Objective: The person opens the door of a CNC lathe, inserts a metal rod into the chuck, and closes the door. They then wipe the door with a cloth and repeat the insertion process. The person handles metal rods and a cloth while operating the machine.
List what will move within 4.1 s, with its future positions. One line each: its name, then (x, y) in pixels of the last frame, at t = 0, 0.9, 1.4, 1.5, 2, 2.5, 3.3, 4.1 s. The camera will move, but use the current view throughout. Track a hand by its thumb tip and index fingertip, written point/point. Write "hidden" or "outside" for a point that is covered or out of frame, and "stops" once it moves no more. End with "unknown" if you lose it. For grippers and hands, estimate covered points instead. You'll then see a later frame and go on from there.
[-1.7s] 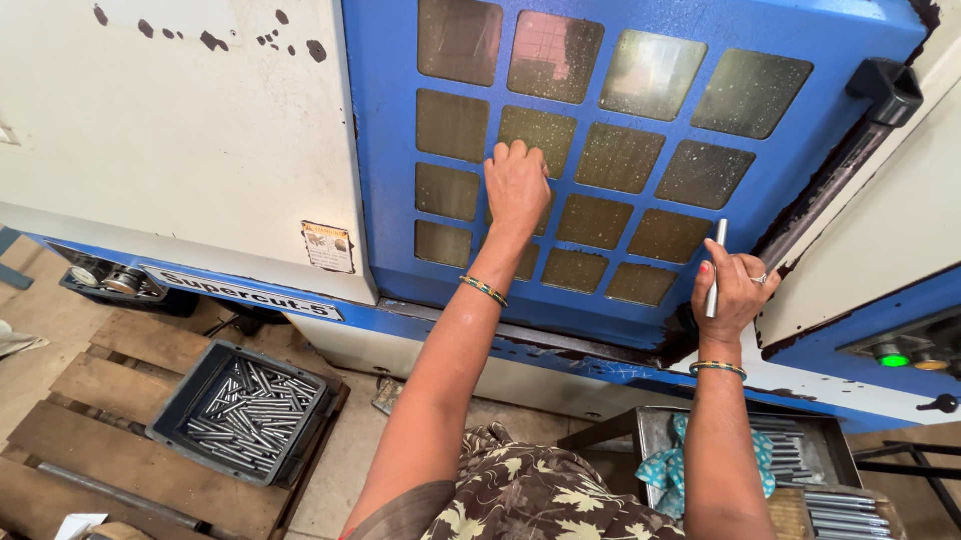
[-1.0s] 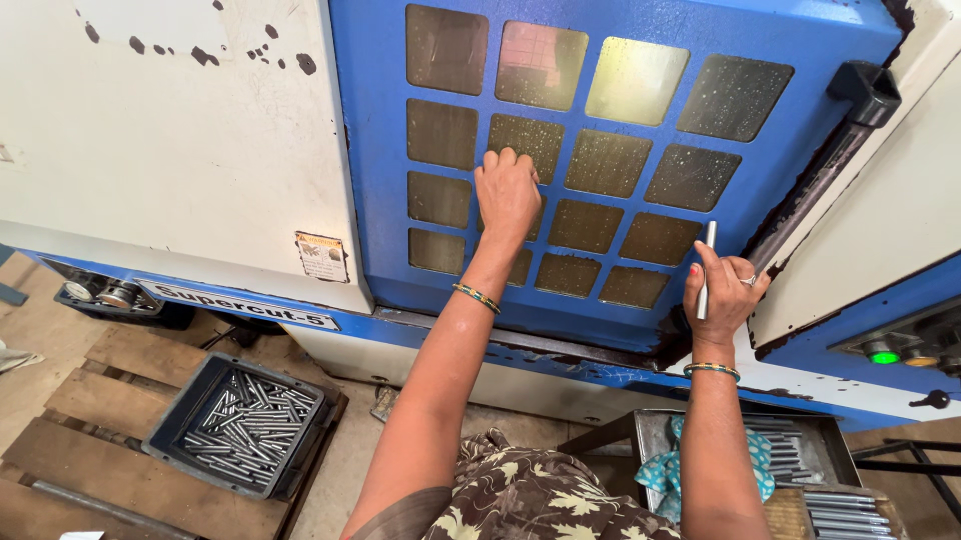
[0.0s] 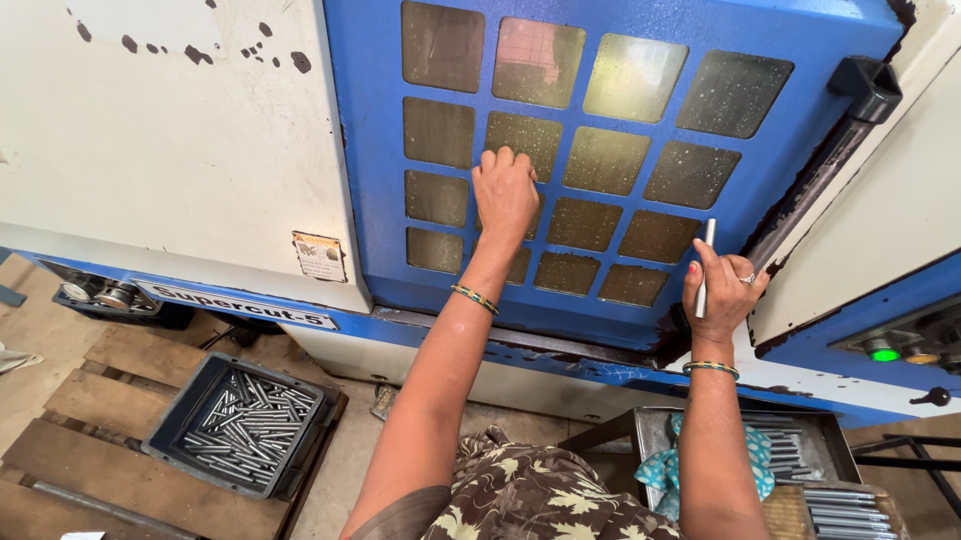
plain steel rod: (704, 268) (703, 268) (703, 269) (703, 269) (703, 268) (703, 271) (699, 274) (725, 306)
left hand: (530, 171)/(527, 172) (528, 172)/(527, 173) (527, 174)/(527, 176) (527, 174)/(526, 176) (525, 177)/(527, 178) (522, 178)/(526, 182) (521, 191)/(532, 186) (737, 224)/(738, 199)
right hand: (696, 258)/(699, 240) (695, 258)/(697, 240) (696, 258)/(696, 241) (695, 258)/(696, 241) (695, 257)/(697, 240) (694, 262)/(696, 244) (690, 263)/(695, 246) (725, 293)/(720, 283)

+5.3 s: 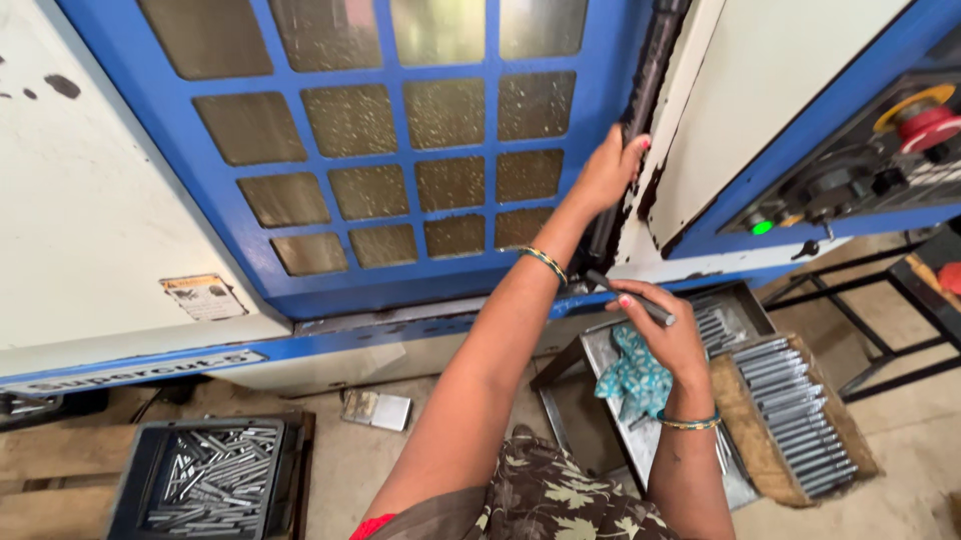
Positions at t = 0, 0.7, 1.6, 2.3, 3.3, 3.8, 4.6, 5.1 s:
blue sliding lathe door with dark wet window panes: (405, 154) (227, 172) (213, 164) (213, 186) (204, 202) (210, 209) (199, 208) (189, 195)
plain steel rod: (631, 299) (555, 315) (451, 279) (390, 190) (389, 183) (365, 182) (370, 187) (371, 190)
machined steel rod: hidden hidden (359, 176) (359, 176) (412, 197) (380, 198) (387, 207) (387, 209)
left hand: (653, 128)/(637, 136) (379, 142)/(379, 153) (223, 179)/(211, 184) (219, 190)/(203, 201) (209, 194)/(197, 211) (210, 195)/(196, 212) (211, 203)/(196, 222) (213, 203)/(200, 223)
right hand: (623, 298)/(616, 285) (562, 309)/(553, 304) (460, 274)/(449, 269) (382, 175)/(386, 172) (416, 164)/(390, 177) (366, 161)/(365, 187) (396, 172)/(369, 171) (399, 176)/(371, 177)

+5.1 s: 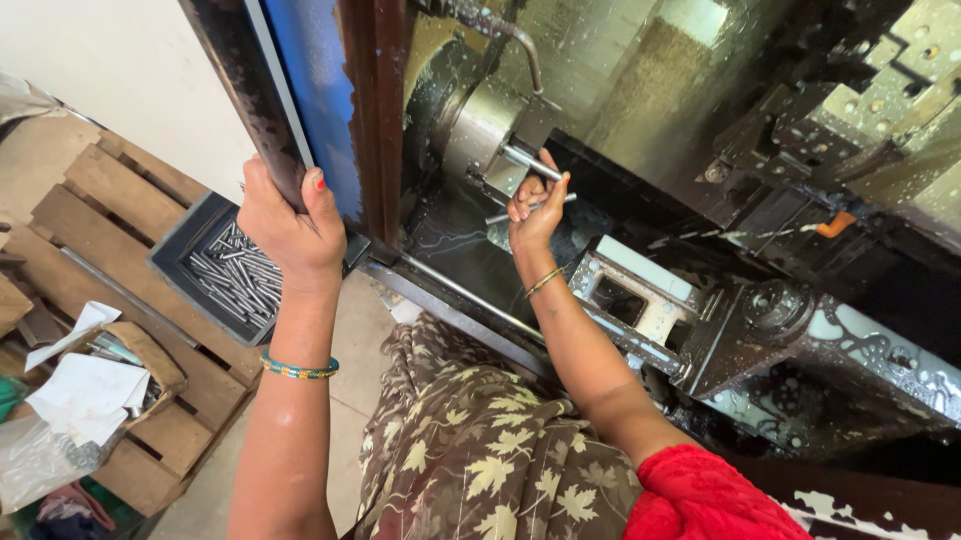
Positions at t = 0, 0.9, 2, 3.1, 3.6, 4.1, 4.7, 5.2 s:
blue sliding lathe door with dark wet window panes: (308, 105) (342, 44) (386, 117) (565, 164) (562, 192) stops
machined steel rod: (530, 208) (561, 186) outside (685, 533) outside hidden hidden hidden
left hand: (317, 165)/(296, 165) (330, 151)/(310, 145) (465, 226)/(457, 202) (814, 434)/(787, 388) (571, 353)/(573, 332) (570, 345)/(569, 315) (517, 325)/(513, 295) (234, 280)/(241, 266)
right hand: (573, 172)/(544, 145) (557, 156)/(556, 161) outside (670, 519)/(690, 498) outside outside/(694, 530) outside (534, 412)/(543, 419)

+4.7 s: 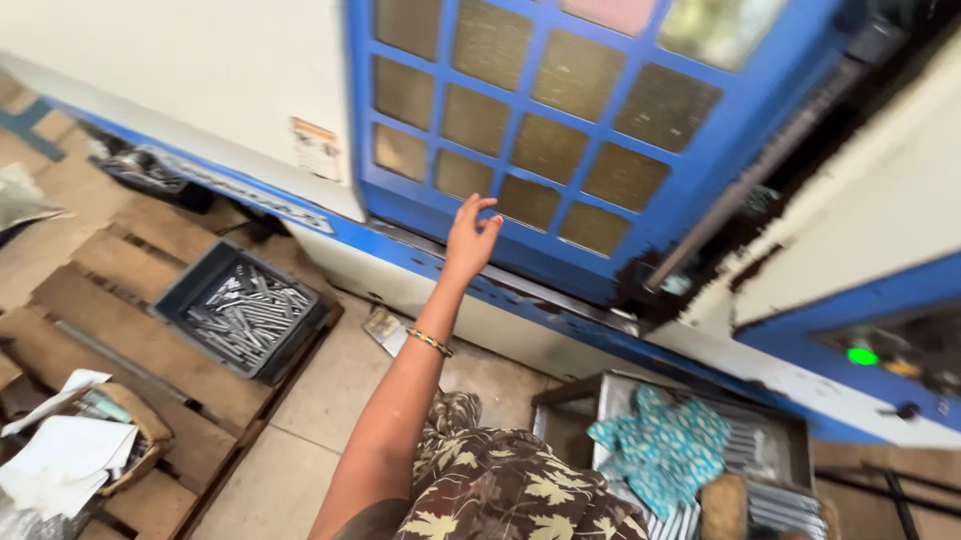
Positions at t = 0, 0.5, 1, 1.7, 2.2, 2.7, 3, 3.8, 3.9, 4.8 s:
left hand: (501, 210)/(494, 190) (289, 197)/(292, 194) outside outside outside outside outside unknown
right hand: (754, 476)/(769, 501) (528, 319)/(537, 331) (199, 213)/(199, 210) outside outside outside outside outside outside outside

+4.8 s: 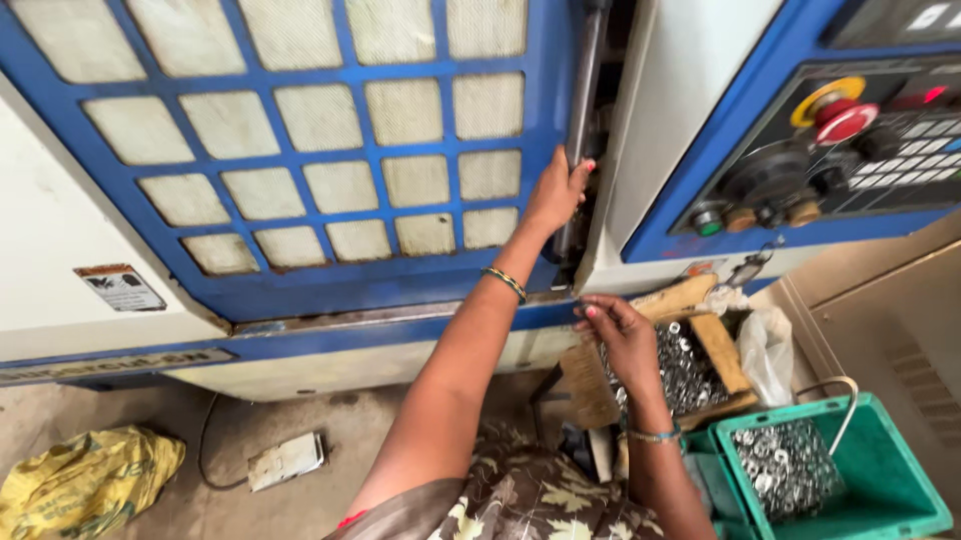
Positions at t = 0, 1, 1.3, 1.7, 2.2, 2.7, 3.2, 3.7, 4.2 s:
blue sliding lathe door with whitish window panes: (333, 154) (182, 198) (198, 212) (164, 215) (119, 236) (85, 247) (83, 262) stops
small metal ring: (580, 310) (500, 300) (440, 294) (393, 254) (337, 193) (333, 194) (341, 197) (330, 206) (329, 205)
left hand: (590, 161)/(571, 158) (276, 192)/(262, 190) (199, 197)/(169, 202) (126, 204)/(120, 223) (120, 213)/(119, 233) (116, 215)/(118, 237) (113, 220)/(107, 242) (111, 220)/(108, 241) (112, 212)/(104, 233)
right hand: (591, 309)/(584, 299) (509, 301)/(504, 289) (451, 297)/(445, 298) (399, 254)/(398, 257) (334, 195)/(340, 194) (327, 200)/(333, 195) (344, 201)/(344, 198) (331, 211)/(334, 211) (328, 208)/(331, 204)

